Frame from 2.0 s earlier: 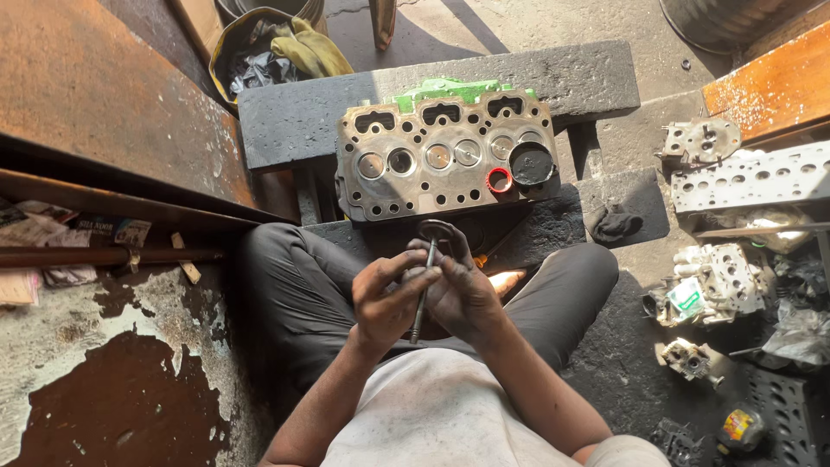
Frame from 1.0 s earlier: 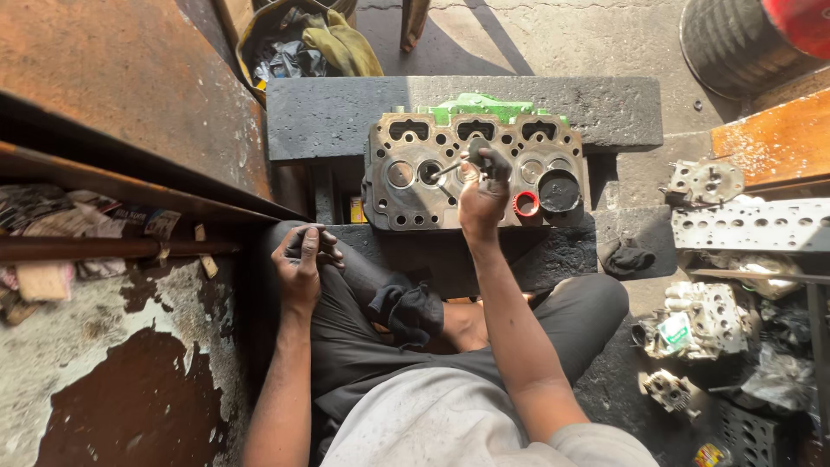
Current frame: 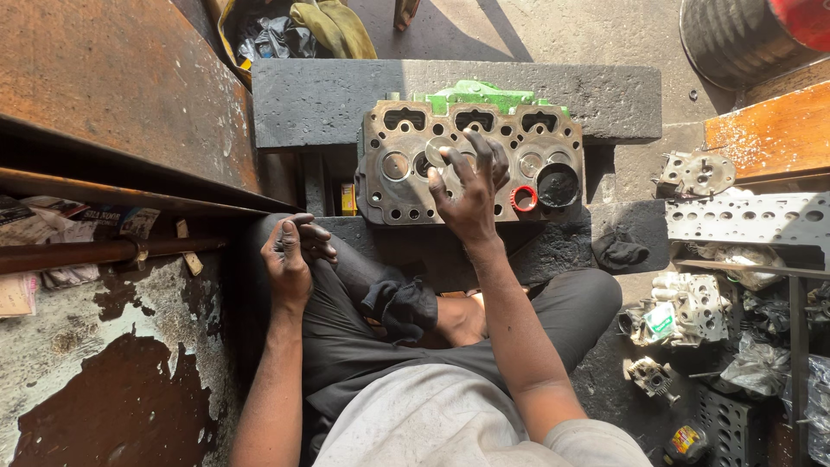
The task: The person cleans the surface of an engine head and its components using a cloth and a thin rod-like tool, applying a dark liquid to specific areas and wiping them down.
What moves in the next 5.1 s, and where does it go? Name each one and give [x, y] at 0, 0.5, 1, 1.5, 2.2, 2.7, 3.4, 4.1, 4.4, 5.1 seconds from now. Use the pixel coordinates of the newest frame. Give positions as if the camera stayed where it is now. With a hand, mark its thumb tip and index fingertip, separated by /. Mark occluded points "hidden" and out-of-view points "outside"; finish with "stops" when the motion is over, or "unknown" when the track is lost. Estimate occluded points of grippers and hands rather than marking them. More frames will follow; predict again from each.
metal engine valve: [440, 152] [437, 155] [439, 160] hidden hidden hidden hidden [428, 184] stops
dark cloth rag: [401, 306] [401, 306] [401, 306] [401, 306] [401, 306] [401, 306] [401, 306] [383, 320] [391, 316] [391, 208]
left hand: [289, 222]/[314, 218] [284, 223]/[310, 218] [265, 228]/[308, 215] [254, 226]/[298, 213] [220, 258]/[267, 230] [285, 278]/[286, 250] [274, 277]/[284, 248] [396, 333]/[380, 304] [391, 309]/[371, 308] [467, 234]/[454, 189]
right hand: [431, 176]/[443, 155] [429, 177]/[439, 157] [424, 179]/[446, 145] [417, 191]/[434, 167] [415, 201]/[433, 170] [417, 205]/[435, 172] [434, 195]/[458, 147] [412, 332]/[409, 320] [445, 311]/[456, 307] [452, 322]/[433, 294]

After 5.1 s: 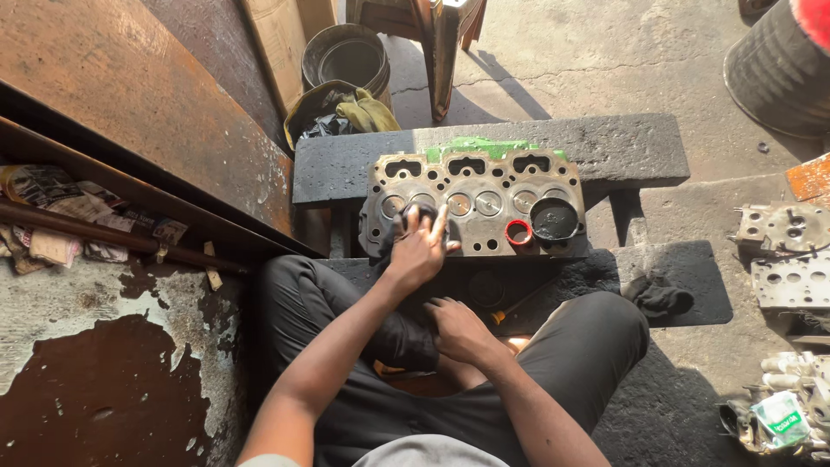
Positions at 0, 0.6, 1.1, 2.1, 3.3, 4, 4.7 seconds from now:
dark cloth rag: [399, 231] [399, 220] [376, 234] [385, 339] [380, 321] [405, 288] [408, 338]
thin lapping stick with orange suction cup: [521, 301] [521, 301] [521, 301] hidden [503, 287] [393, 332] [398, 368]
left hand: [454, 241]/[440, 202] [466, 233]/[448, 193] [444, 242]/[416, 248] [372, 287]/[382, 294] [384, 301]/[378, 293] [359, 285]/[368, 271] [366, 341]/[384, 328]
right hand: [443, 325]/[426, 299] [435, 336]/[426, 325] [441, 330]/[425, 318] [459, 290]/[456, 278] [489, 303]/[502, 284] [415, 356]/[393, 338] [410, 372]/[400, 384]

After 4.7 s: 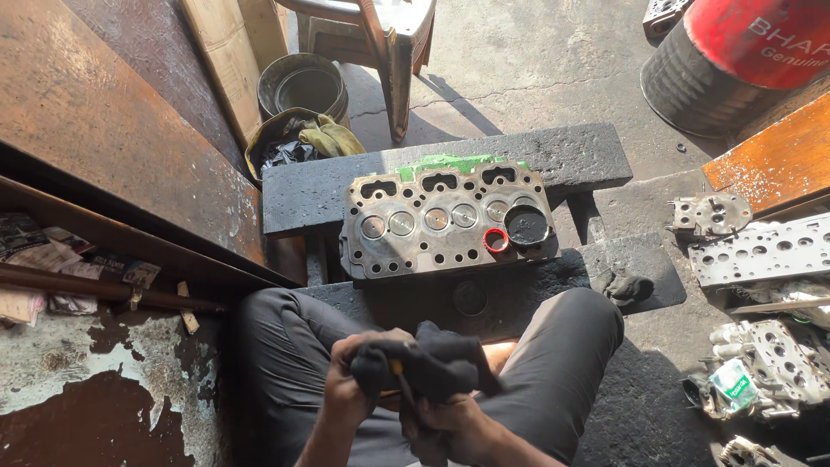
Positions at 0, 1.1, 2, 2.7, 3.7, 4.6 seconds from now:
dark cloth rag: [421, 361] [385, 329] [377, 254] [411, 315] [376, 295] [376, 295]
thin lapping stick with orange suction cup: [407, 394] [438, 333] [478, 310] [475, 249] [423, 198] [414, 189]
left hand: [383, 368]/[398, 353] [385, 325]/[386, 317] [439, 252]/[424, 230] [424, 311]/[419, 299] [357, 243]/[340, 241] [321, 197]/[321, 203]
right hand: [421, 396]/[411, 411] [450, 348]/[430, 315] [477, 323]/[478, 291] [463, 243]/[465, 232] [405, 212]/[405, 201] [400, 200]/[403, 186]

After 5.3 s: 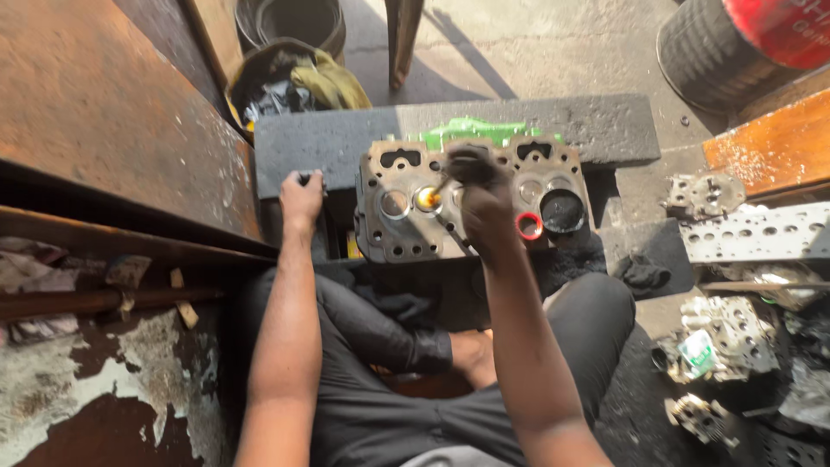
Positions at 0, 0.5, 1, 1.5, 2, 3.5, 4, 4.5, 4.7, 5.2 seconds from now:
thin lapping stick with orange suction cup: [445, 176] [434, 189] [442, 195] [442, 185] [439, 193] [451, 196] [447, 195] [427, 190] [428, 197] [435, 185]
left hand: [320, 177]/[318, 185] [323, 182]/[323, 190] [328, 186]/[327, 194] [328, 170]/[317, 170] [433, 154]/[440, 117] [488, 238]/[441, 178] [476, 215]/[432, 148] [420, 151]/[404, 110] [411, 178]/[413, 132] [454, 172]/[446, 146]
right hand: [460, 167]/[449, 164] [440, 175]/[431, 175] [432, 182]/[446, 179] [460, 139]/[456, 179] [460, 170]/[438, 161] [478, 159]/[480, 124] [466, 148]/[469, 133] [433, 170]/[451, 147] [423, 158]/[459, 130] [518, 251]/[514, 239]

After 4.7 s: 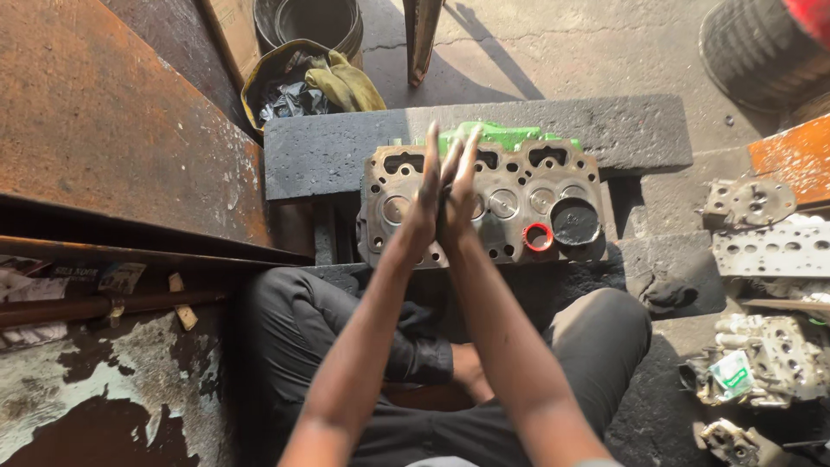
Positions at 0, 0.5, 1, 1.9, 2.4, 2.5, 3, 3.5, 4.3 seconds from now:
left hand: [425, 175]/[431, 127] [469, 172]/[463, 144] [460, 185]/[451, 179] [461, 185]/[445, 182] [456, 193]/[446, 187] [457, 194]/[456, 185] [458, 194]/[460, 183] [457, 191]/[455, 184] [463, 195]/[452, 184]
right hand: [440, 154]/[480, 126] [534, 255]/[531, 243] [541, 271]/[542, 240] [542, 264]/[539, 236] [539, 268]/[537, 238] [537, 269]/[536, 238] [543, 265]/[541, 234] [540, 267]/[538, 234] [468, 249]/[467, 227]

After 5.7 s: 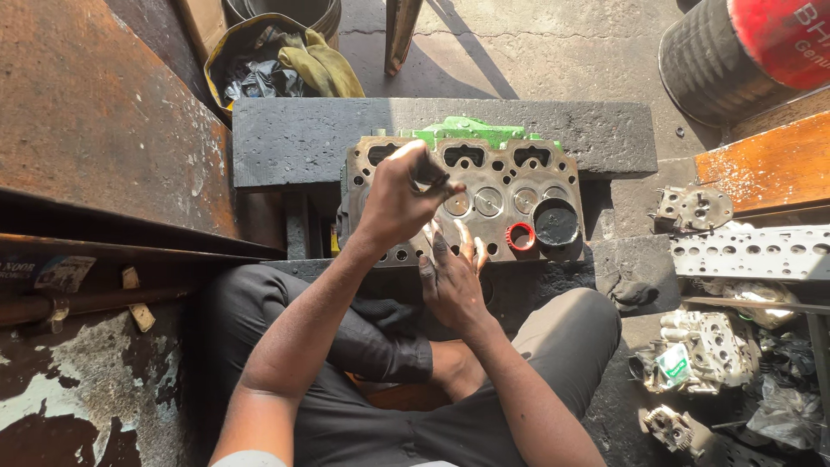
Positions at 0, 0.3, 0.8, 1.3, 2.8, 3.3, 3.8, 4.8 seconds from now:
dark cloth rag: [386, 314] [386, 314] [386, 314] [375, 314] [408, 272] [389, 284] [368, 296] hidden
thin lapping stick with orange suction cup: [424, 176] [436, 174] [418, 179] [418, 174] [410, 173] [410, 179] [421, 183] [413, 197]
left hand: [461, 190]/[434, 183] [464, 190]/[444, 175] [451, 178]/[440, 173] [456, 189]/[434, 168] [437, 166]/[427, 163] [439, 172]/[431, 163] [437, 186]/[441, 175] [457, 157]/[431, 101]
right hand: [425, 260]/[437, 222] [420, 252]/[433, 221] [390, 326]/[388, 300] [385, 322]/[394, 316] [421, 249]/[431, 237] [416, 243]/[417, 231] [364, 308]/[373, 290] [437, 178]/[458, 133]

